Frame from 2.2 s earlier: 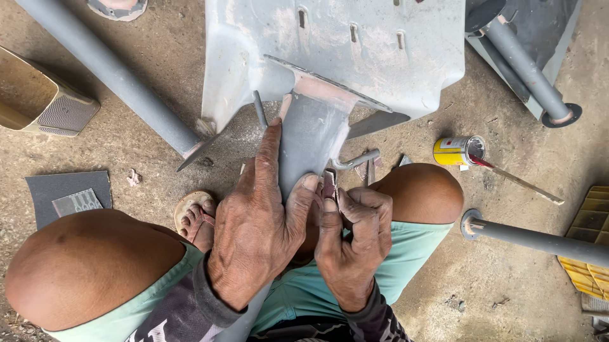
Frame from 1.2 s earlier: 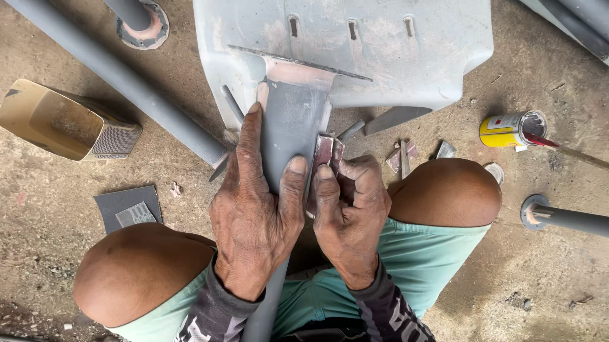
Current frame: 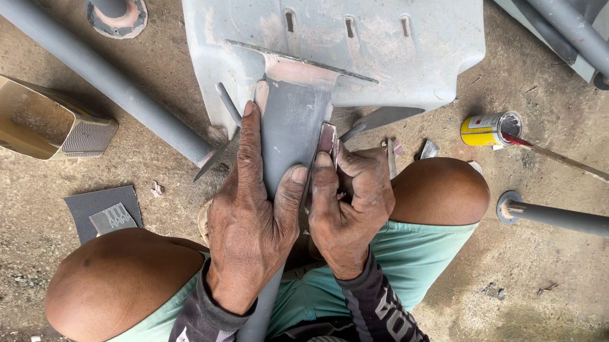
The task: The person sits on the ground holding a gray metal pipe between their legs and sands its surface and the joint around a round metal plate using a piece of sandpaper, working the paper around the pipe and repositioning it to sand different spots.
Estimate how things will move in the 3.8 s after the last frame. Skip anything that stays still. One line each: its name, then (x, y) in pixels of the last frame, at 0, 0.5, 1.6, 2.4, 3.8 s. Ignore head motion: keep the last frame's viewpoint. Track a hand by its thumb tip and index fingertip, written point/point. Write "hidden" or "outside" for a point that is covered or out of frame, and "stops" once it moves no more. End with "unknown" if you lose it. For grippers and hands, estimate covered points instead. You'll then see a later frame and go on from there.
gray metal pipe with round end plate and hooks: (284, 169) (284, 169) (288, 142) (300, 136) (304, 176)
worn folded maroon sandpaper: (325, 147) (323, 161) (326, 138) (341, 109) (345, 150)
left hand: (300, 166)/(243, 104) (299, 167)/(242, 107) (298, 157)/(239, 94) (310, 159)/(248, 95) (310, 181)/(267, 124)
right hand: (323, 167)/(332, 168) (321, 168)/(331, 164) (329, 145)/(332, 130) (336, 120)/(340, 115) (355, 136)/(356, 131)

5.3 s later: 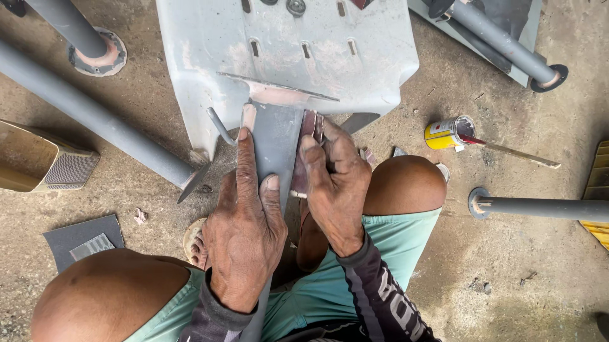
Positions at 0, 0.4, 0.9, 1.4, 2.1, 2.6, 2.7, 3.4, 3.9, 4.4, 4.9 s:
gray metal pipe with round end plate and hooks: (273, 171) (271, 167) (252, 199) (258, 202) (246, 198) (252, 203) (259, 206) (248, 218) (240, 229) (227, 233) (225, 232)
worn folded maroon sandpaper: (305, 150) (302, 158) (334, 186) (333, 209) (318, 204) (314, 204) (317, 203) (317, 205) (273, 187) (246, 195) (250, 172)
left hand: (273, 179)/(236, 134) (269, 181)/(235, 139) (278, 192)/(211, 145) (294, 174)/(280, 111) (276, 180)/(262, 126) (255, 172)/(238, 108) (265, 174)/(233, 118) (252, 151)/(201, 124) (232, 187)/(218, 151) (210, 185)/(219, 151) (210, 182)/(223, 144)
right hand: (307, 150)/(310, 125) (307, 148)/(309, 128) (341, 174)/(341, 150) (343, 205)/(338, 176) (317, 213)/(320, 187) (311, 213)/(314, 189) (313, 211)/(317, 187) (312, 217)/(322, 183) (271, 214)/(274, 169) (248, 208)/(229, 169) (258, 184)/(237, 158)

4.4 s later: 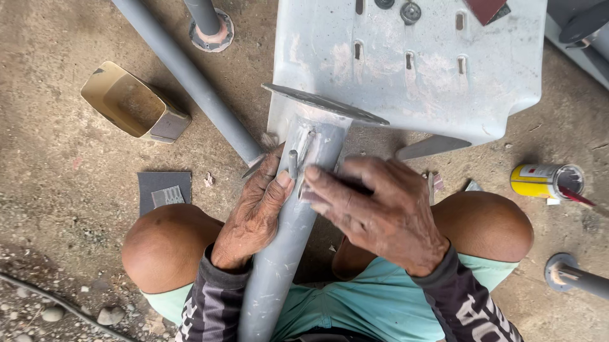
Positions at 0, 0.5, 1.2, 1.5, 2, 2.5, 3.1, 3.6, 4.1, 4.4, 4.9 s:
gray metal pipe with round end plate and hooks: (288, 223) (288, 222) (313, 209) (312, 213) (307, 222) (303, 218) (309, 213) (309, 212) (322, 204) (326, 200) (327, 200)
worn folded maroon sandpaper: (316, 193) (329, 172) (354, 197) (344, 207) (350, 182) (328, 210) (371, 196) (337, 204) (420, 184) (439, 175) (388, 132)
left hand: (287, 175)/(300, 143) (289, 172)/(306, 138) (315, 168)/(304, 128) (319, 170)/(310, 129) (312, 171)/(307, 130) (308, 172)/(307, 137) (303, 173)/(306, 145) (308, 174)/(305, 135) (352, 223)/(326, 153) (349, 218)/(327, 148) (346, 213)/(327, 146)
right hand: (313, 205)/(309, 165) (331, 186)/(321, 156) (354, 191)/(363, 181) (352, 184)/(358, 183) (353, 163)/(364, 167) (338, 174)/(351, 175) (372, 170)/(383, 166) (342, 184)/(356, 182) (444, 176)/(440, 149) (425, 192)/(460, 164) (411, 149)/(399, 147)

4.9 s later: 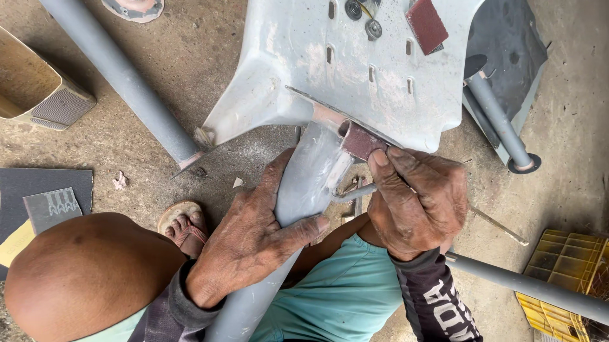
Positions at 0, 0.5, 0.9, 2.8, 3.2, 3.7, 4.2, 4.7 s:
gray metal pipe with round end plate and hooks: (298, 207) (274, 215) (237, 183) outside (544, 44) (284, 270) (284, 240) (319, 209)
worn folded maroon sandpaper: (362, 142) (360, 139) (400, 140) (489, 68) (462, 66) (466, 98) (515, 71) (498, 52)
left hand: (323, 221)/(295, 150) (296, 267)/(247, 188) (166, 253)/(171, 229) unknown
right hand: (378, 159)/(374, 157) (370, 151)/(385, 146) (387, 156)/(426, 155) (488, 79)/(492, 62) (453, 74)/(477, 53) (455, 112)/(481, 94) (505, 111)/(532, 66) (486, 91)/(510, 50)

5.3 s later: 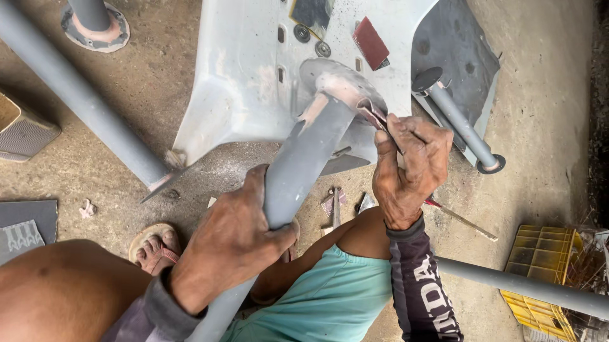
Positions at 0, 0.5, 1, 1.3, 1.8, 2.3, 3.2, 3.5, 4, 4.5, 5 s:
gray metal pipe with round end plate and hooks: (288, 190) (293, 190) (302, 192) (302, 193) (303, 188) (302, 188) (299, 192) stops
worn folded maroon sandpaper: (375, 117) (334, 97) (326, 96) (324, 93) (402, 145) (373, 107) (340, 134) (339, 119) (343, 125) (362, 138) (342, 129)
left hand: (284, 231)/(261, 187) (297, 238)/(276, 181) (306, 235)/(275, 174) (303, 237)/(276, 179) (309, 233)/(280, 173) (304, 234)/(278, 170) (307, 238)/(277, 179) (303, 238)/(270, 179) (303, 238)/(272, 171) (305, 233)/(273, 171) (299, 238)/(265, 175)
right hand: (379, 131)/(390, 121) (363, 123)/(349, 109) (362, 122)/(348, 102) (362, 129)/(345, 110) (412, 160)/(427, 143) (372, 134)/(385, 114) (347, 168)/(352, 132) (352, 152)/(355, 109) (352, 151)/(351, 108) (365, 156)/(365, 115) (355, 154)/(360, 110)

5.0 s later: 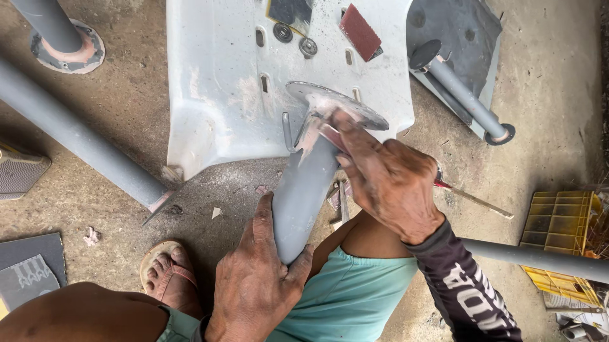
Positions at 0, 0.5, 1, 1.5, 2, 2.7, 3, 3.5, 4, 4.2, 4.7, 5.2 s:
gray metal pipe with round end plate and hooks: (297, 204) (291, 207) (282, 215) (226, 217) (241, 204) (258, 207) (264, 209) (267, 211) (267, 210) (275, 209) (277, 206) (274, 230)
worn folded maroon sandpaper: (334, 136) (319, 126) (376, 178) (396, 115) (372, 114) stops
flat red sandpaper piece: (361, 32) (361, 32) (361, 32) (361, 32) (361, 32) (386, 29) (370, 170) (328, 148) (322, 142) (326, 140) (333, 142) (311, 158)
left hand: (302, 252)/(259, 189) (305, 252)/(265, 189) (294, 267)/(255, 195) (240, 272)/(215, 193) (261, 251)/(210, 179) (264, 266)/(216, 189) (273, 257)/(221, 193) (272, 266)/(224, 191) (274, 261)/(225, 187) (288, 251)/(237, 181) (288, 248)/(239, 180) (291, 276)/(250, 210)
right hand: (352, 158)/(351, 114) (340, 158)/(337, 118) (373, 187)/(387, 178) (398, 111)/(402, 94) (355, 55)/(372, 42) (389, 44)/(401, 23) (384, 177)/(393, 173) (340, 168)/(332, 151) (336, 168)/(311, 146) (344, 168)/(318, 142) (342, 163)/(327, 142) (329, 195)/(318, 167)

